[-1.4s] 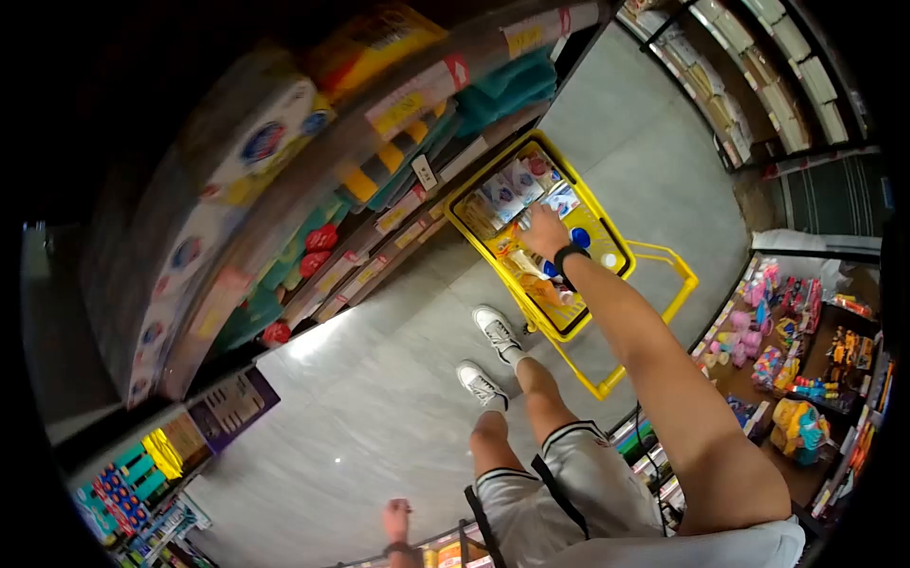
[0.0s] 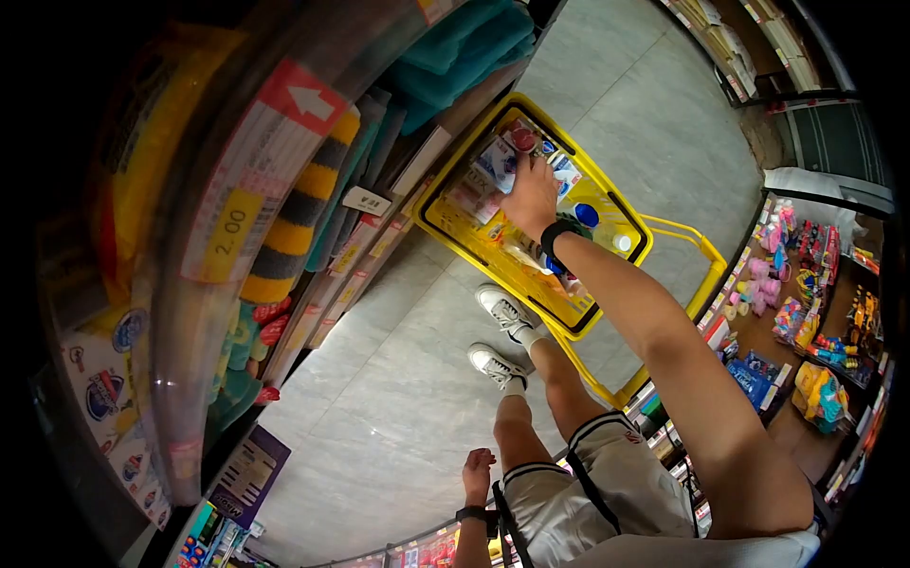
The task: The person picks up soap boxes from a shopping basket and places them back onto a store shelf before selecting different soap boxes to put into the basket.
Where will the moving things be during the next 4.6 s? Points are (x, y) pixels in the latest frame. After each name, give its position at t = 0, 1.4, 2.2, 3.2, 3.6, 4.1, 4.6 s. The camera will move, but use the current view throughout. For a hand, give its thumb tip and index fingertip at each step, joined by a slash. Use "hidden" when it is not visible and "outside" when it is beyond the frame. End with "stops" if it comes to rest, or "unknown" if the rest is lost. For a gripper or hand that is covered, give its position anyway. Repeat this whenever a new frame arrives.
white and blue soap box: hidden outside outside (147, 490) (148, 489) (149, 519) (148, 519)
white and green soap box: (498, 162) outside outside (380, 550) (368, 546) (360, 549) outside
left hand: (487, 449)/(487, 447) outside outside outside/(362, 562) (341, 567)/(346, 560) outside/(338, 567) outside
right hand: (505, 191)/(522, 157) outside outside (129, 507)/(109, 470) (137, 511)/(107, 467) (140, 542)/(117, 504) outside

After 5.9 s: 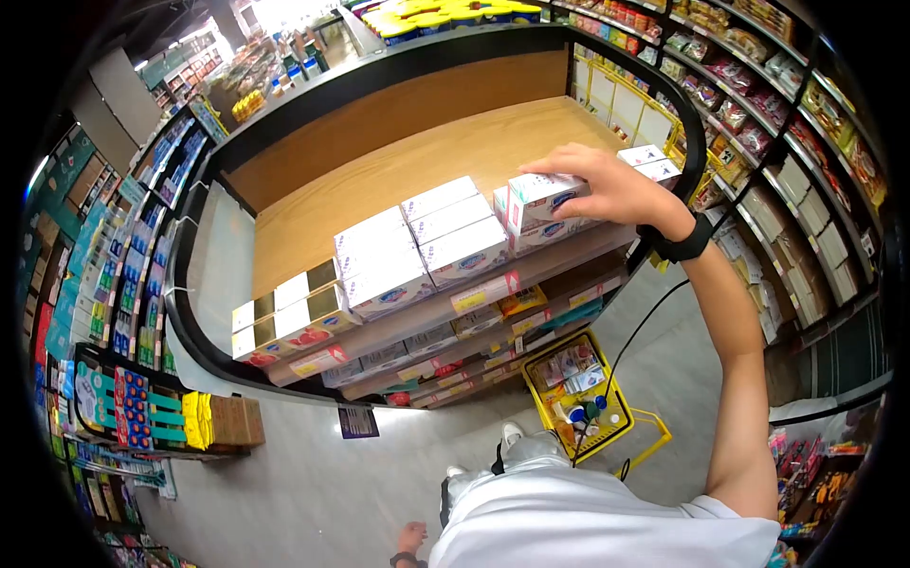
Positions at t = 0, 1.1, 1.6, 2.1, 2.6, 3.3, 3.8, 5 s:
white and green soap box: (546, 199) (540, 174) (528, 175) stops
white and blue soap box: (584, 379) (584, 379) (584, 379) (584, 379) (584, 379) (584, 379) (584, 379) (488, 447)
left hand: (424, 520)/(423, 523) (445, 511)/(442, 514) (440, 507)/(438, 510) (446, 518)/(445, 519) (417, 496)/(414, 500) (427, 472)/(423, 471) (463, 432)/(461, 431) (513, 439)/(501, 430)
right hand: (561, 210)/(526, 165) (555, 185)/(526, 144) (540, 184)/(511, 146) (573, 143)/(569, 100) (575, 449)/(576, 432) (561, 444)/(563, 445) (586, 377)/(596, 388) (589, 352)/(592, 366)

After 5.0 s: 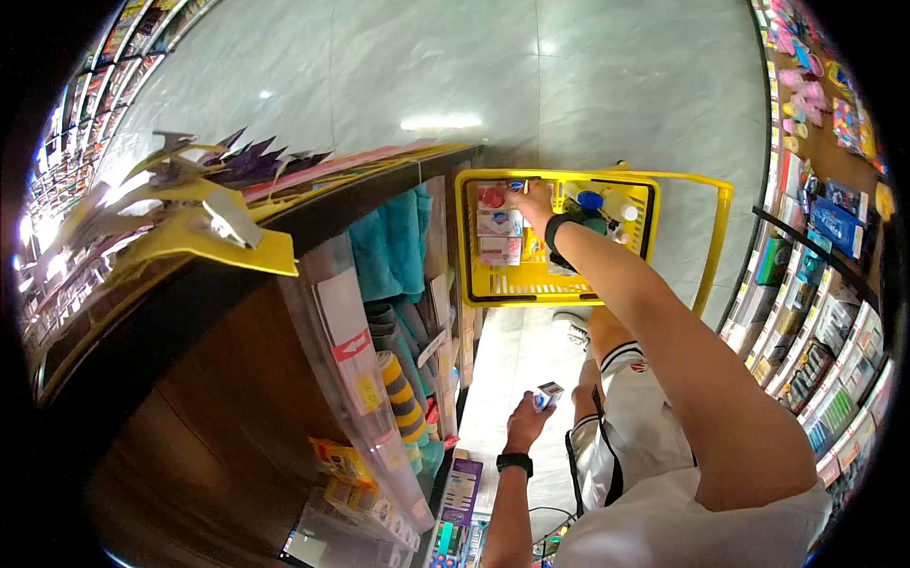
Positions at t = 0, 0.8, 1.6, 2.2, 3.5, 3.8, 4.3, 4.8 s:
white and blue soap box: (547, 396) (544, 422) (503, 422) (562, 450) (578, 464) (580, 463) (541, 490) (493, 554)
gold pomegranate soap box: (499, 196) (575, 271) outside outside outside stops
left hand: (554, 402)/(536, 397) (552, 436)/(535, 433) (508, 473)/(487, 464) (564, 484)/(558, 479) (576, 489)/(573, 484) (577, 484)/(576, 479) (537, 514)/(531, 509) outside
right hand: (500, 187)/(526, 181) (571, 266)/(567, 256) outside/(436, 561) outside outside outside outside outside

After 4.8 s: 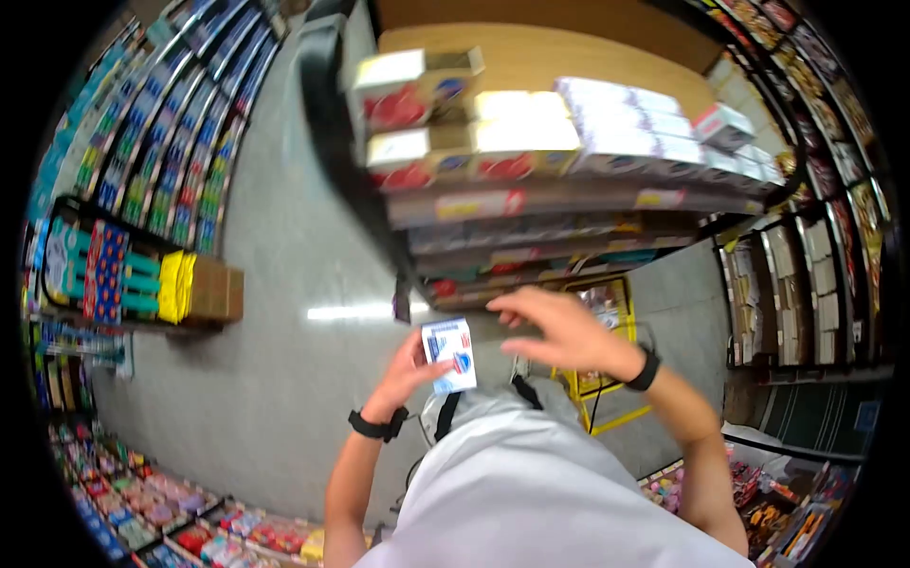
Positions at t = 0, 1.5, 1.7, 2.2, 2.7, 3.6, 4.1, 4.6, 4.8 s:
white and blue soap box: (449, 355) (520, 252) (497, 223) (493, 223) (494, 230) stops
pink Lux soap box: hidden hidden hidden hidden hidden (579, 304) (579, 304) (579, 303) (607, 302)
left hand: (453, 361)/(448, 327) (459, 363)/(460, 360) (405, 410)/(394, 409) (404, 459)/(403, 463) (403, 439)/(401, 442) (472, 348)/(466, 344) (486, 386)/(481, 381) (535, 371)/(527, 367) (522, 380)/(518, 374)
right hand: (510, 348)/(497, 302) (539, 259)/(527, 229) (512, 207)/(515, 190) (498, 209)/(503, 196) (515, 215)/(521, 199) (590, 402)/(589, 403) (588, 331)/(587, 332) (586, 298)/(588, 300) (621, 299)/(611, 304)

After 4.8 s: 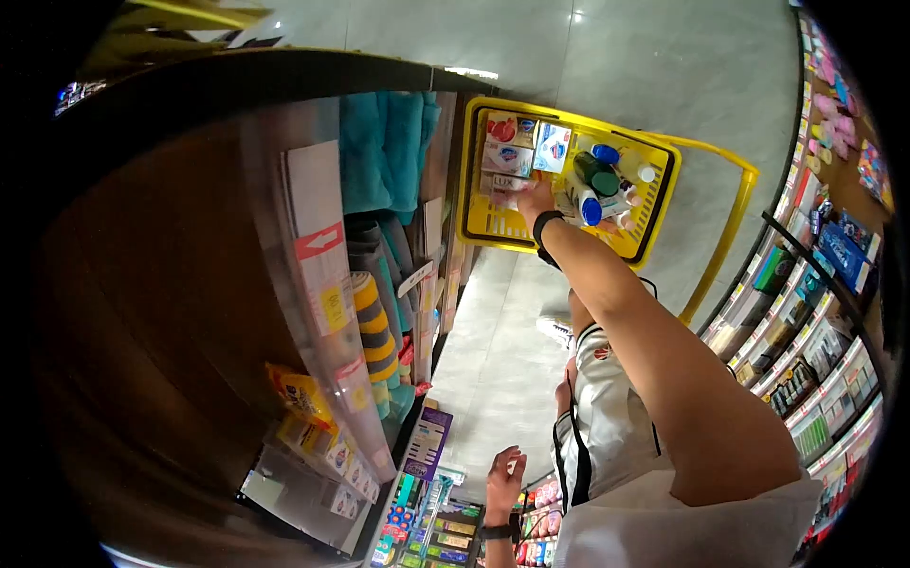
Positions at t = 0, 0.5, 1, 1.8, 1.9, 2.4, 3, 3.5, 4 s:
pink Lux soap box: (508, 186) (501, 383) (510, 422) (510, 423) (509, 421) (485, 457) (491, 464) (507, 459) (508, 456)
white and green soap box: (508, 159) (508, 159) (506, 159) (532, 220) (550, 243) (447, 522) hidden hidden hidden
left hand: (521, 455)/(516, 446) (497, 419)/(480, 386) (520, 432)/(499, 424) (517, 435)/(496, 429) (511, 433)/(494, 425) (489, 465)/(480, 457) (498, 471)/(485, 467) (515, 467)/(502, 463) (515, 464)/(502, 462)
right hand: (511, 165)/(517, 162) (512, 398)/(504, 359) (507, 162)/(534, 167) (535, 217)/(540, 211) (558, 238)/(552, 231) (464, 548)/(439, 514) unknown

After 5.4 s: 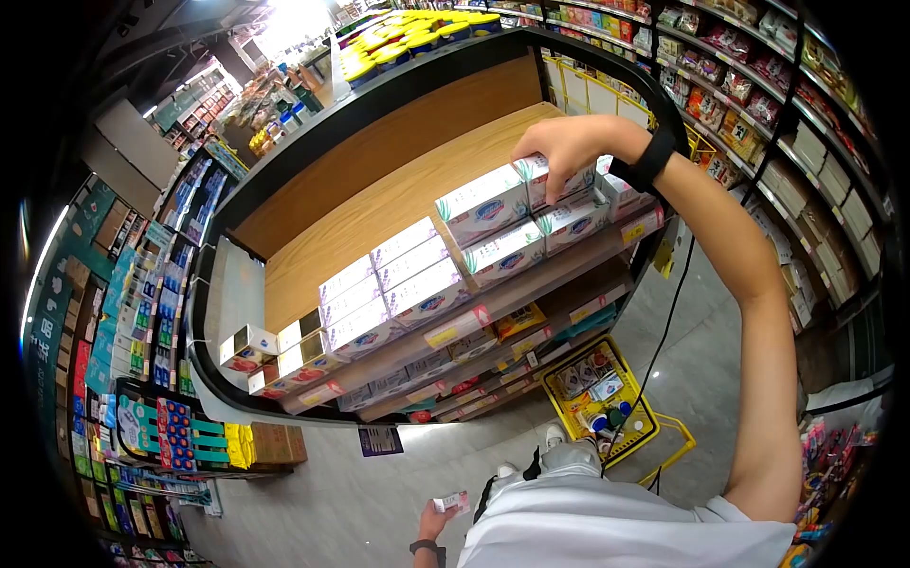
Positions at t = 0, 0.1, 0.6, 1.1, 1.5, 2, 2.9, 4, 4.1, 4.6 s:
pink Lux soap box: (452, 503) (451, 505) (444, 483) (486, 454) (599, 314) (628, 117) (615, 141) (622, 148) stops
left hand: (456, 504)/(442, 502) (455, 506)/(441, 503) (446, 488)/(435, 483) (486, 468)/(473, 443) (453, 488)/(443, 480) (443, 522)/(440, 524) (446, 522)/(445, 517) (437, 518)/(438, 522) (432, 518)/(431, 518) (422, 493)/(423, 491)
right hand: (558, 196)/(528, 177) (559, 194)/(520, 162) (544, 296)/(527, 250) (498, 464)/(477, 440) (613, 333)/(605, 293) (647, 132)/(627, 97) (634, 128)/(604, 116) (654, 315)/(655, 301) (610, 432)/(613, 424) (592, 457)/(591, 458)

